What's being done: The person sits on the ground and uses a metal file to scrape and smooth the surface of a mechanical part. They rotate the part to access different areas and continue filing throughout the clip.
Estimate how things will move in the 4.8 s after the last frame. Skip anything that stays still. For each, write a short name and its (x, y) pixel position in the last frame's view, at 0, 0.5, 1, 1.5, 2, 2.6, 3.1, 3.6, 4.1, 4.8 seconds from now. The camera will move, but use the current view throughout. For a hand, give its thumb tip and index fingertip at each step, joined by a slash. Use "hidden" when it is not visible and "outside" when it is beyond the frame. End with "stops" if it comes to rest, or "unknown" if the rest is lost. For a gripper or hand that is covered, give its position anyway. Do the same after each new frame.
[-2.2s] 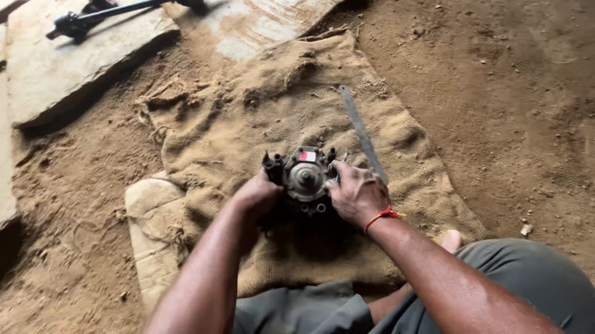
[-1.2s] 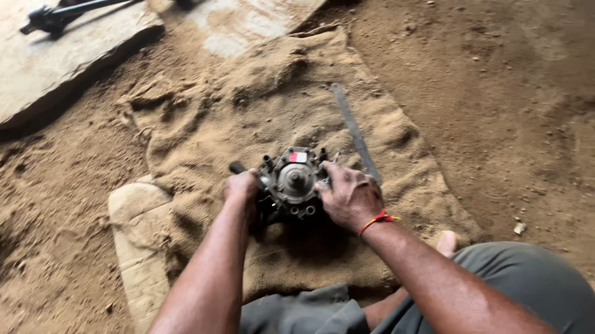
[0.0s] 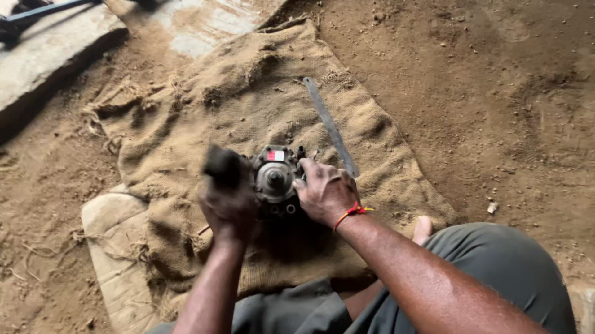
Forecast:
dark cloth rag: (224, 167) (254, 190) (226, 162) (275, 186) (262, 195) (281, 162) (277, 206) (213, 224) (218, 220) (203, 199)
small thin metal file: (314, 158) (316, 157) (315, 157) (313, 157) hidden hidden hidden (329, 132) (318, 132) (305, 144)
left hand: (250, 172)/(236, 159) (263, 206)/(257, 188) (239, 168)/(235, 147) (271, 203)/(261, 172) (263, 203)/(273, 199) (289, 191)/(294, 167) (272, 242)/(284, 215) (193, 203)/(193, 207) (269, 216)/(265, 180) (184, 182)/(185, 179)
right hand: (299, 180)/(307, 164) (300, 183)/(306, 167) (298, 181)/(304, 166) (298, 183)/(304, 164) (301, 182)/(307, 170) (309, 189)/(311, 174) (319, 173)/(316, 154) (318, 125)/(316, 123) (322, 121)/(318, 124) (307, 137)/(300, 135)

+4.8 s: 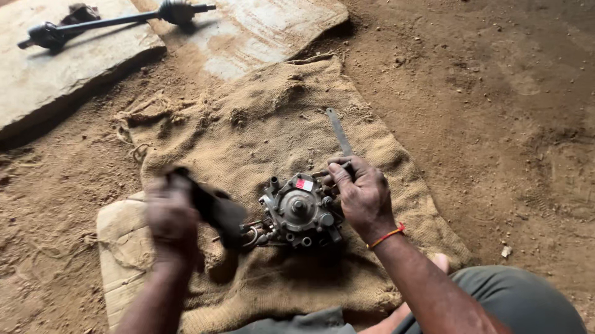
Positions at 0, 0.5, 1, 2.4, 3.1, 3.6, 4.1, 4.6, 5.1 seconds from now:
round metal mechanical part with red and white label: (298, 210) (289, 211) (274, 214) (276, 219) (275, 212) stops
small thin metal file: (331, 171) (315, 189) (297, 191) (265, 218) (268, 220) (267, 231) (271, 228) stops
left hand: (204, 193)/(205, 190) (254, 213)/(250, 206) (258, 217)/(255, 216) (264, 217)/(258, 210) (261, 214)/(255, 202) (260, 211)/(253, 202) (259, 212)/(249, 205) (263, 212)/(254, 206) (261, 211)/(256, 204)
right hand: (333, 164)/(326, 161) (316, 189)/(313, 186) (309, 193)/(312, 189) (274, 224)/(274, 214) (274, 228)/(276, 224) (270, 241)/(281, 243) (277, 243)/(284, 242) (276, 245)/(283, 245) (278, 236)/(282, 235)

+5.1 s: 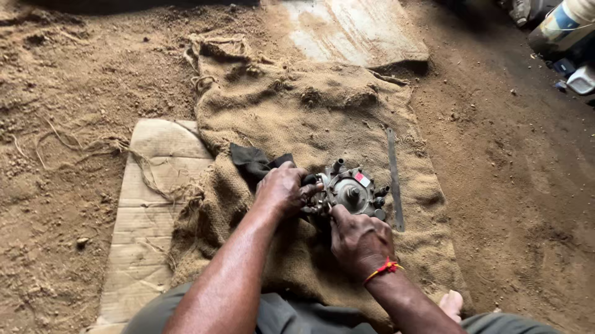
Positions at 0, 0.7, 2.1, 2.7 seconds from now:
small thin metal file: (330, 206) (336, 210) (340, 196) (328, 187)
right hand: (337, 218)/(338, 219) (338, 226)/(341, 227) (347, 207)/(346, 206) (340, 205)/(340, 196)

